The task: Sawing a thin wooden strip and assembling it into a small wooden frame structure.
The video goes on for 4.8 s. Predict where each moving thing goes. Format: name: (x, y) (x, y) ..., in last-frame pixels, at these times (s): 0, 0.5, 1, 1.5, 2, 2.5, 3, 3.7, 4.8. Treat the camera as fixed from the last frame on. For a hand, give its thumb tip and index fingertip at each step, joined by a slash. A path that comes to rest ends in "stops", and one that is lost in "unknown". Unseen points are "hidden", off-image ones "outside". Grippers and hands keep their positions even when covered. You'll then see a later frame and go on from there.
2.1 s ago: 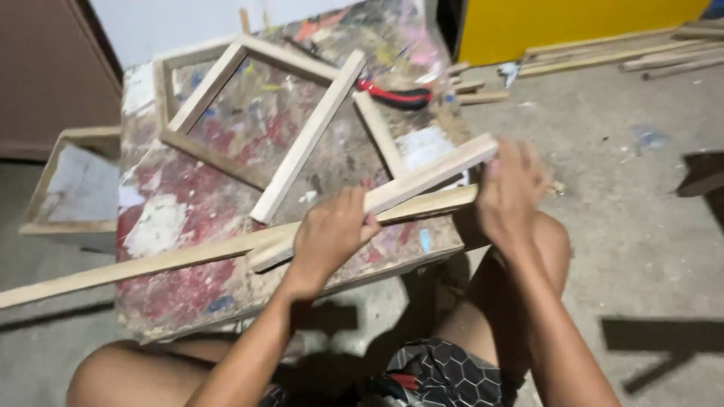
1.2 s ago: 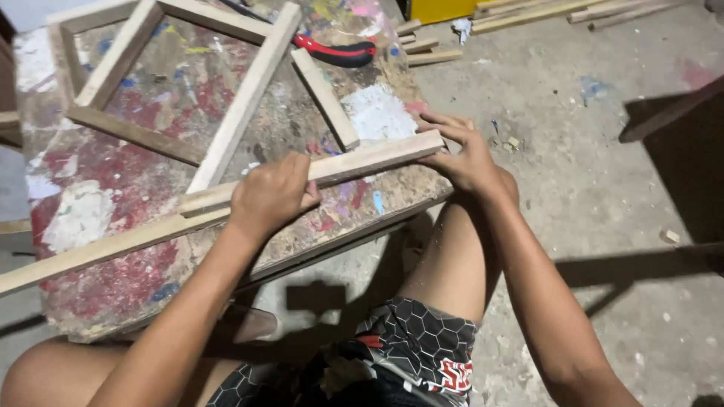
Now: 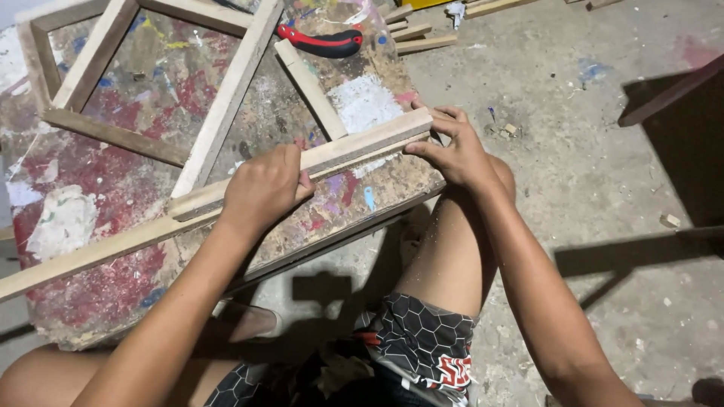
long thin wooden strip: (165, 227) (165, 227) (165, 227) (165, 227) (165, 227) (165, 227) (165, 227) (165, 227) (181, 212)
medium-length pale wooden stick: (303, 165) (306, 165) (306, 165) (305, 162) (308, 160) (308, 161) (307, 160) (315, 163) (309, 138)
left hand: (303, 172)/(287, 164) (302, 173)/(288, 166) (302, 175)/(287, 167) (294, 166)/(287, 145) (296, 167)/(287, 149) (296, 167)/(288, 149) (296, 171)/(290, 153) (305, 176)/(299, 138) (308, 174)/(299, 157)
right hand: (405, 154)/(409, 123) (405, 153)/(409, 121) (404, 153)/(408, 121) (407, 150)/(431, 89) (408, 147)/(416, 103) (407, 148)/(416, 103) (409, 148)/(416, 105) (415, 148)/(424, 115) (420, 145)/(424, 116)

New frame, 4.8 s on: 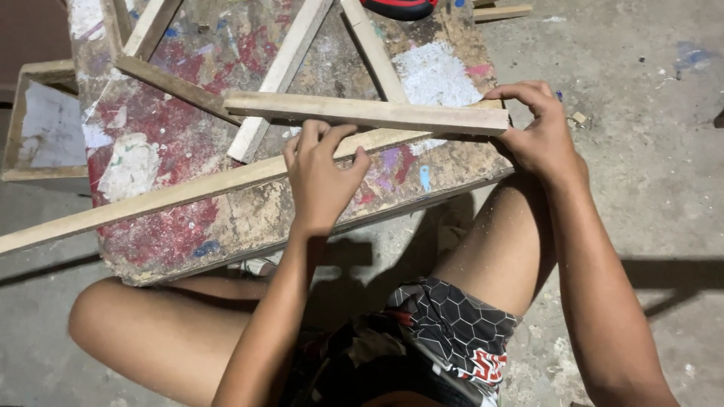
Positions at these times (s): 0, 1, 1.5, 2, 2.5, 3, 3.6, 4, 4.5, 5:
long thin wooden strip: (238, 179) (226, 176) (187, 177) (192, 174) (203, 182) (232, 174) (242, 169) stops
medium-length pale wooden stick: (366, 114) (273, 61) outside outside stops
hand saw with red and black handle: (379, 5) (379, 5) (379, 5) (355, 3) outside (479, 162) (381, 203) (381, 206) (380, 207) (380, 213)
left hand: (360, 151)/(352, 133) (359, 151)/(362, 126) (359, 156)/(358, 130) (355, 152)/(356, 128) (359, 154)/(358, 131) (360, 147)/(359, 126) (355, 147)/(352, 126) (356, 147)/(344, 113) (356, 144)/(331, 106) (352, 143)/(332, 104)
right hand: (481, 131)/(490, 98) (460, 79)/(455, 59) outside (393, 23)/(408, 11) (445, 8)/outside (474, 199)/(480, 193) (395, 253)/(397, 261) (391, 256)/(393, 263) stops

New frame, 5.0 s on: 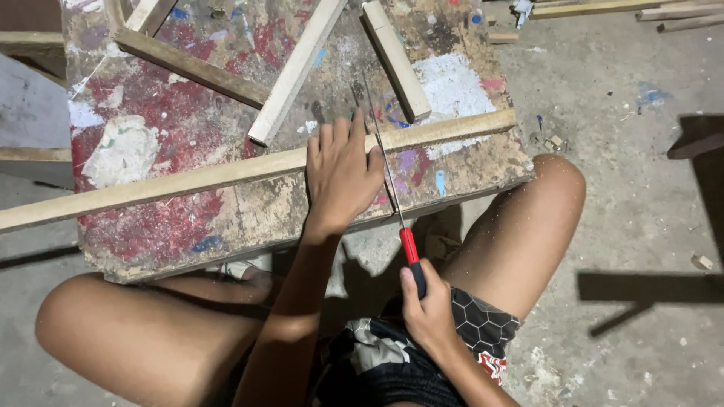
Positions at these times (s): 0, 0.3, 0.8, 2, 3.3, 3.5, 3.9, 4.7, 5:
long thin wooden strip: (258, 167) (257, 163) (255, 160) (251, 178) (260, 165) (265, 181) (276, 173) (242, 191) (244, 192)
hand saw with red and black handle: (403, 225) (404, 219) (407, 229) (401, 216) (493, 210) (507, 209) (502, 158) (479, 170) (474, 167)
left hand: (373, 149)/(354, 107) (375, 147)/(353, 107) (379, 148)/(359, 109) (376, 152)/(356, 113) (430, 125)/(421, 99) (437, 126)/(435, 100) (463, 160)/(471, 117) (353, 187)/(323, 171) (395, 158)/(369, 145)

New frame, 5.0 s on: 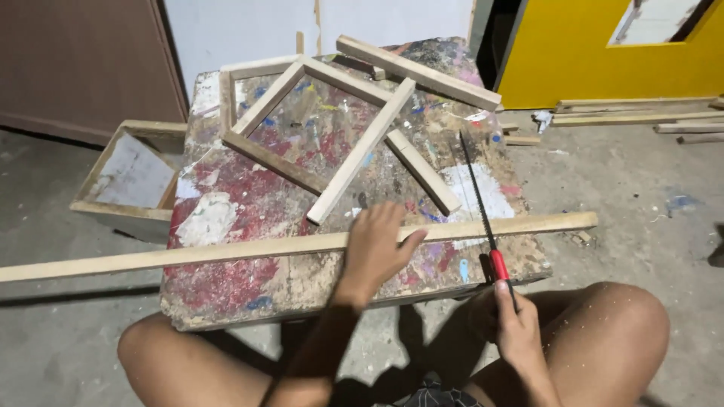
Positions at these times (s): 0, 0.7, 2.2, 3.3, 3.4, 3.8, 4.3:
long thin wooden strip: (296, 245) (340, 235) (348, 234) (335, 232) (334, 227) (330, 235) (330, 237)
hand saw with red and black handle: (493, 245) (496, 248) (482, 286) (502, 354) (490, 303) (501, 343) (487, 268)
left hand: (425, 230)/(403, 217) (457, 235)/(445, 223) (455, 229)/(443, 218) (456, 224)/(443, 216) (455, 225)/(443, 217) (457, 223)/(446, 211) (460, 229)/(448, 218)
right hand: (504, 289)/(487, 316) (497, 295)/(489, 313) (492, 345)/(481, 345) (510, 401)/outside (499, 358)/(487, 363) (509, 391)/(499, 388) (493, 307)/(484, 324)

